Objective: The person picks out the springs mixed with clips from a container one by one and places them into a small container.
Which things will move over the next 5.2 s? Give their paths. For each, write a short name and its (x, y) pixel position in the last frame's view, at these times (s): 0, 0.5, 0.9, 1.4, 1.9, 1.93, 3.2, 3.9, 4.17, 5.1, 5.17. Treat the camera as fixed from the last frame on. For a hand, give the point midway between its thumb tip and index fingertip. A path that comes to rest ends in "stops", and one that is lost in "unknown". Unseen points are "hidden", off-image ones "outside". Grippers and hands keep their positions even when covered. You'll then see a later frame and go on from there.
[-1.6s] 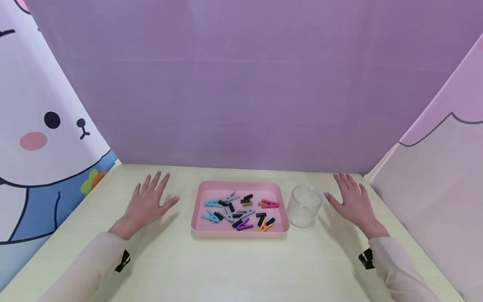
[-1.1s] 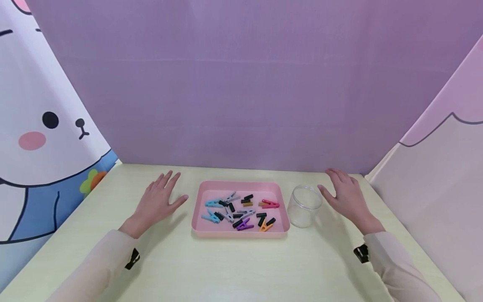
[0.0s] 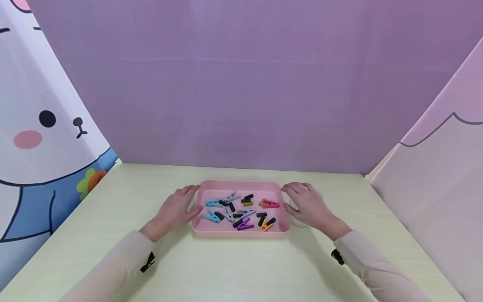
black spring: (271, 221) (271, 221) (271, 221) (271, 222) (271, 222) (271, 222) (281, 195) (303, 191) (304, 193) hidden hidden
right hand: (282, 198) (273, 211) (271, 219) (270, 222) (269, 223) (269, 223) (282, 198) (304, 192) (306, 195) stops

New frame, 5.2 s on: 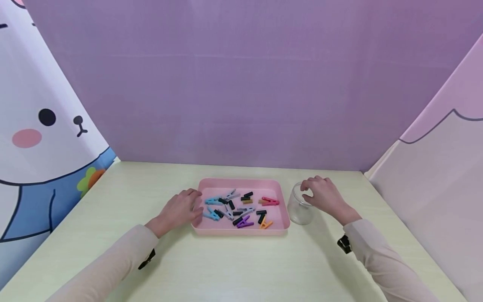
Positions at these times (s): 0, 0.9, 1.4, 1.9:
right hand: (302, 194) (280, 196) (269, 207) unknown

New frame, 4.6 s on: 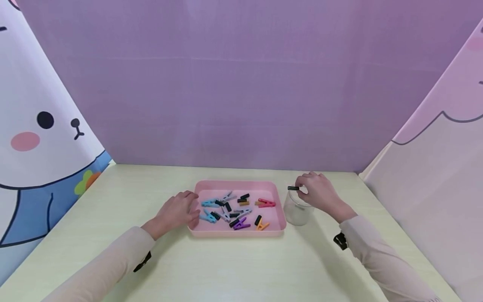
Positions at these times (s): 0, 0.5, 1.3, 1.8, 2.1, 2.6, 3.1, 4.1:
black spring: (293, 188) (298, 194) (298, 216) (298, 216) (298, 216) (298, 216) hidden hidden
right hand: (297, 191) (302, 196) (299, 198) (298, 196) (295, 193) (279, 196) (266, 207) unknown

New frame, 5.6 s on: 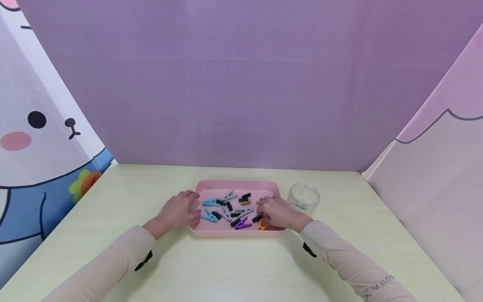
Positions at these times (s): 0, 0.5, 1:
black spring: (257, 219) (259, 217) (261, 206)
right hand: (259, 220) (260, 219) (263, 207)

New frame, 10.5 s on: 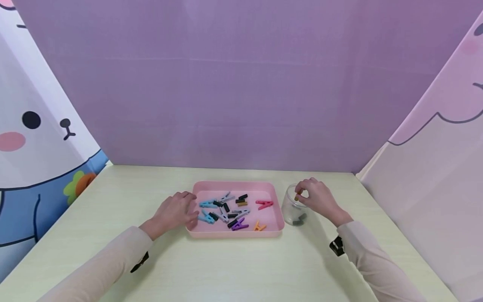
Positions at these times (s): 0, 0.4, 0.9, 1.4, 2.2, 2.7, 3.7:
gold spring: (297, 197) (290, 205) (290, 205) (290, 205) hidden hidden hidden
right hand: (295, 196) (296, 195) (296, 195) (292, 189) (269, 195) (256, 203) (244, 204)

